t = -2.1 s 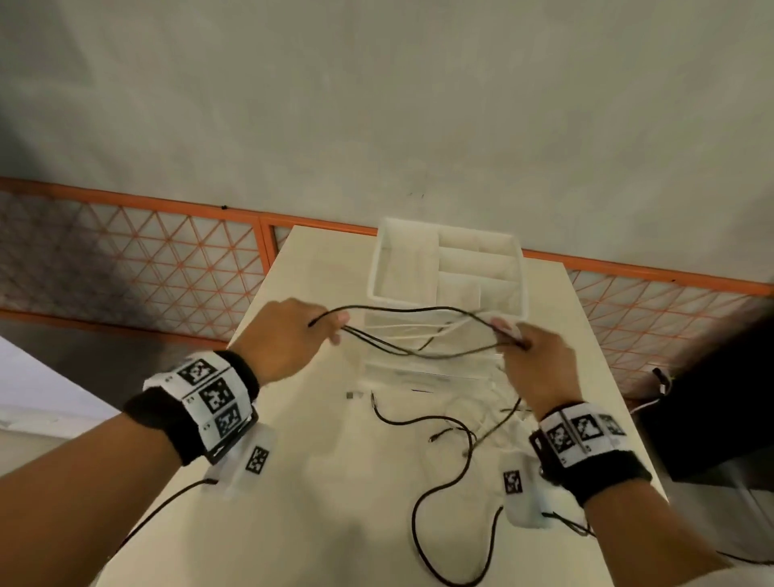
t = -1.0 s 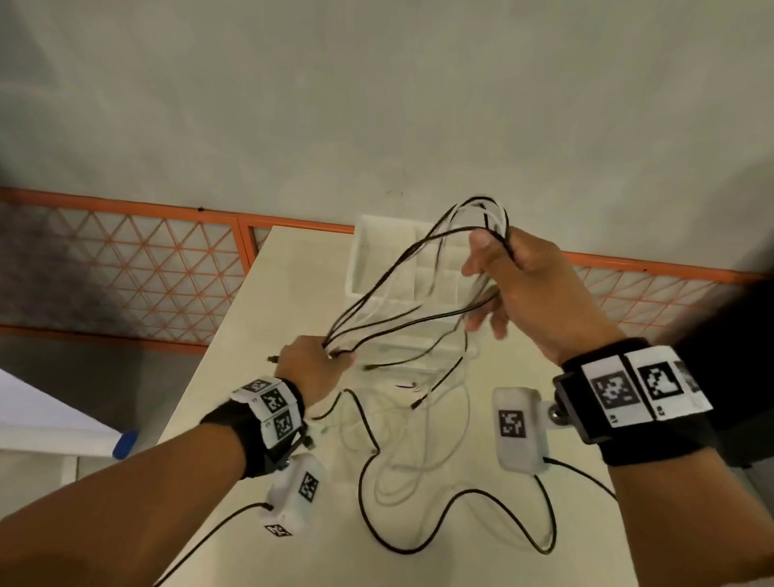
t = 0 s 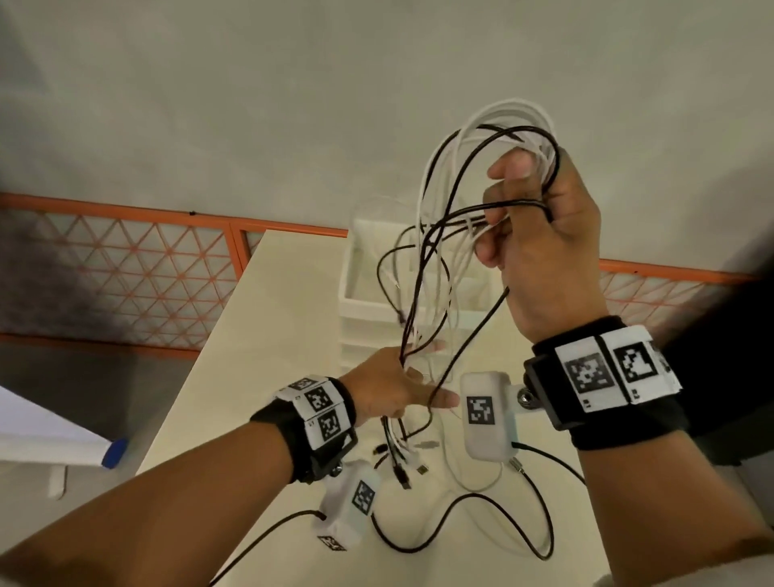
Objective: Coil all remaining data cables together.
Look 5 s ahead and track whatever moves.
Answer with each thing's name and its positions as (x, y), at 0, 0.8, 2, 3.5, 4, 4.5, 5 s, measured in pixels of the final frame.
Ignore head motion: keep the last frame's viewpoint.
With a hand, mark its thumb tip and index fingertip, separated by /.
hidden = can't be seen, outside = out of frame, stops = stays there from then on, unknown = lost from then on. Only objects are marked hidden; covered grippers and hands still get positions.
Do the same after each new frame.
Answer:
bundle of black and white cables: (441, 218) (443, 289) (475, 299) (474, 301) (467, 323) (470, 337) (406, 378)
left hand: (458, 399)/(447, 350) (347, 342)/(302, 381) (406, 424)/(402, 408) (377, 301)/(372, 303) (401, 290)/(401, 312) (401, 326)/(372, 355) (404, 379)/(395, 397)
right hand: (513, 159)/(492, 181) (543, 215)/(542, 274) (524, 192)/(527, 219) (623, 311)/(611, 299) (551, 362)/(542, 375) (558, 332)/(564, 313) (383, 410)/(383, 343)

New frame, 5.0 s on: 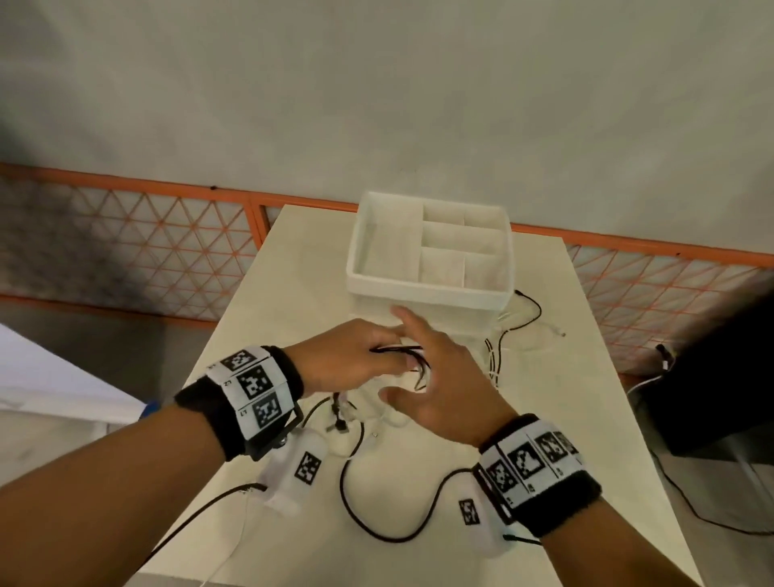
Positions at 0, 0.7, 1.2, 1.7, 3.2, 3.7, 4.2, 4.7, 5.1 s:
bundle of black and white cables: (411, 357) (405, 398) (332, 355) (398, 372) (418, 365) (420, 370) (401, 343) (383, 360) (357, 344)
thin white cable: (246, 514) (246, 514) (271, 357) (352, 276) (449, 287) (446, 281) hidden hidden hidden
white data cable: (387, 421) (387, 421) (387, 421) (387, 421) (387, 421) (387, 421) (387, 421) (387, 421) (303, 373)
left hand: (409, 358)/(399, 375) (308, 371)/(306, 401) (305, 363)/(306, 375) (319, 327)/(320, 346) (365, 305)/(348, 330) (347, 316)/(332, 342) (370, 307)/(368, 348) (295, 385)/(302, 406) (313, 357)/(303, 370)
right hand: (387, 388)/(390, 320) (318, 446)/(308, 429) (345, 350)/(355, 369) (504, 242)/(508, 250) (577, 261)/(567, 269) (581, 232)/(573, 228) (399, 362)/(403, 314) (404, 388)/(405, 349) (363, 376)/(366, 393)

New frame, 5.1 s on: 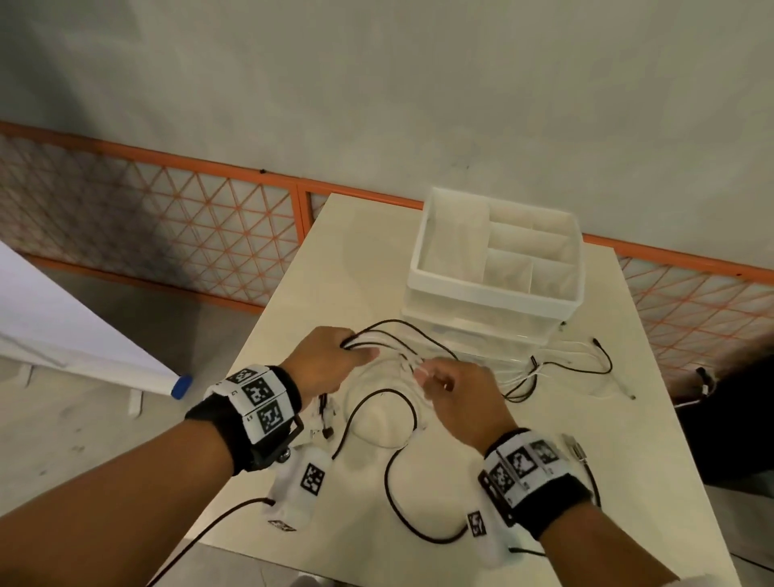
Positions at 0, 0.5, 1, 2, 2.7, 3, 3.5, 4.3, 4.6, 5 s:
bundle of black and white cables: (417, 341) (462, 368) (484, 352) (468, 362) (473, 368) (472, 368) (461, 371) (459, 335) (445, 354) (464, 322)
white data cable: (393, 369) (520, 244) (509, 277) (537, 367) (619, 253) (618, 252) (616, 241) hidden hidden hidden
left hand: (373, 351)/(362, 363) (394, 327)/(395, 345) (418, 300)/(421, 306) (392, 300)/(384, 319) (394, 300)/(370, 336) (400, 310)/(374, 336) (387, 312)/(360, 339) (453, 345)/(465, 340) (427, 351)/(429, 367) (395, 284)/(434, 343)
right hand: (419, 374)/(421, 392) (564, 244)/(551, 245) (538, 272)/(526, 271) (621, 308)/(608, 330) (640, 240)/(642, 237) (639, 240)/(648, 247) (646, 212)/(646, 218) (451, 342)/(440, 319) (433, 365)/(416, 340) (454, 320)/(437, 306)

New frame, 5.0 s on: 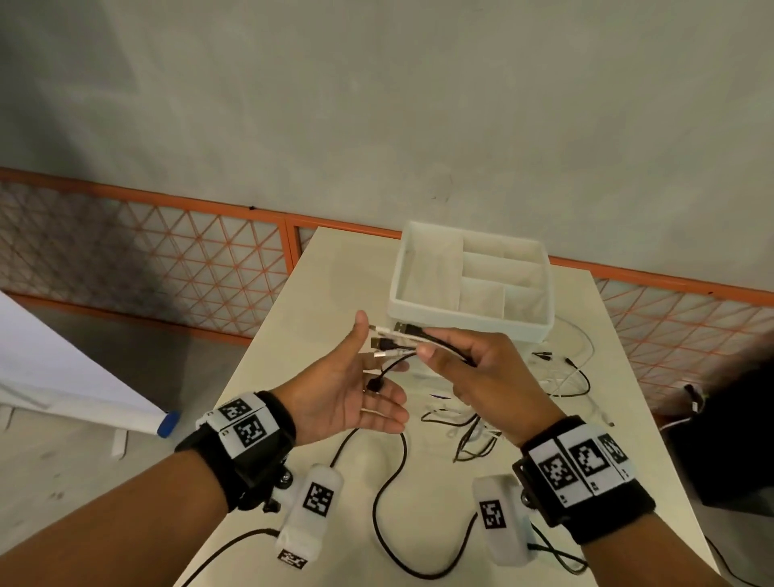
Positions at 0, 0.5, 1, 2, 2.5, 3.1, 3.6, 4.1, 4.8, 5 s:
bundle of black and white cables: (435, 349) (430, 361) (427, 357) (435, 355) (432, 379) (403, 388) (395, 362) (449, 385) (446, 395) (448, 393)
thick black cable: (417, 575) (417, 575) (417, 575) (417, 575) (417, 575) (417, 575) (396, 518) (451, 468) (531, 355) (525, 362)
left hand: (370, 315)/(412, 370) (386, 292)/(423, 341) (415, 319)/(433, 330) (434, 327)/(416, 339) (450, 324)/(445, 363) (369, 357)/(347, 376) (373, 345)/(353, 360) (415, 328)/(414, 334) (376, 358)/(368, 374) (374, 351)/(369, 365)
right hand: (426, 347)/(410, 334) (424, 355)/(401, 327) (412, 354)/(399, 320) (419, 357)/(407, 354) (403, 379)/(390, 384) (381, 447)/(394, 455) (391, 417)/(371, 419) (490, 354)/(475, 345) (622, 325)/(613, 311) (585, 341)/(583, 324)

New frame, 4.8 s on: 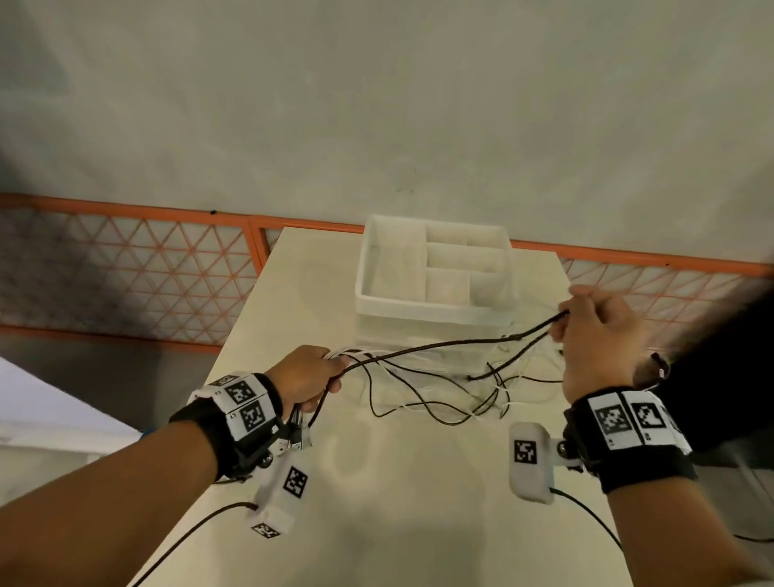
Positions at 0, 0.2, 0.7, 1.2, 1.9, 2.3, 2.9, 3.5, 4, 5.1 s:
bundle of black and white cables: (417, 387) (419, 385) (416, 395) (413, 392) (417, 384) (405, 384) (405, 372) (417, 345) (420, 384) (430, 396)
thick black cable: (496, 340) (492, 347) (445, 423) (478, 311) (482, 366) (495, 331) (503, 329) (505, 356) (529, 448) (529, 350)
left hand: (345, 357)/(338, 373) (342, 350)/(338, 364) (348, 353)/(347, 365) (343, 353)/(339, 371) (353, 333)/(354, 351) (321, 319)/(315, 343) (309, 298)/(307, 319) (328, 244)/(331, 264) (345, 291)/(345, 313) (352, 299)/(352, 321)
right hand: (580, 303)/(570, 290) (548, 322)/(545, 305) (473, 349)/(478, 327) (494, 285)/(495, 318) (528, 331)/(525, 354) (552, 285)/(562, 285) (545, 299)/(563, 299) (532, 357)/(538, 366) (592, 326)/(587, 352) (599, 329)/(584, 318)

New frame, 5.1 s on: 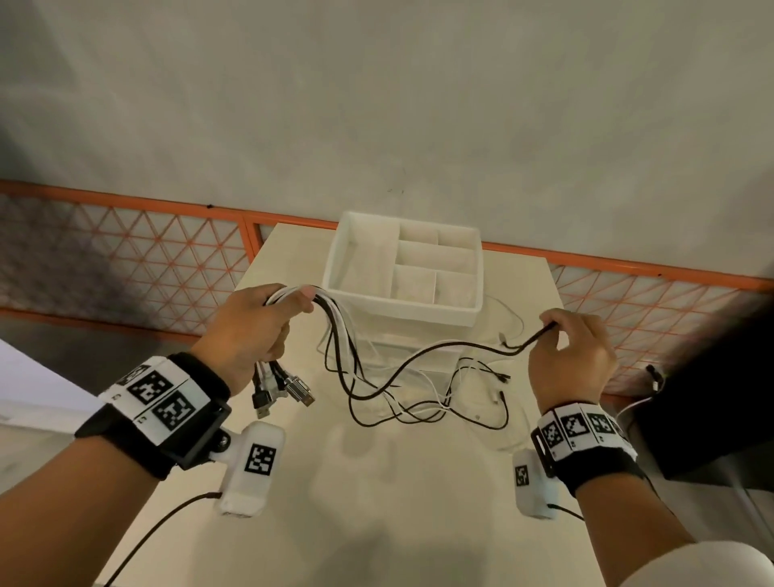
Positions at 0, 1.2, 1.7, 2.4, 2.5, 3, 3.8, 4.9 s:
bundle of black and white cables: (381, 387) (347, 360) (372, 343) (360, 348) (362, 346) (363, 341) (365, 333) (364, 334)
left hand: (309, 289)/(309, 311) (348, 326)/(336, 362) (346, 355)/(359, 341) (351, 294)/(354, 339) (354, 299)/(344, 333) (352, 297)/(336, 338) (323, 283)/(343, 326) (334, 283)/(349, 312)
right hand: (560, 331)/(546, 319) (328, 365)/(310, 329) (350, 336)/(330, 315) (340, 342)/(323, 336) (333, 340)/(319, 331) (347, 338)/(329, 328) (348, 326)/(346, 317) (337, 336)/(329, 332)

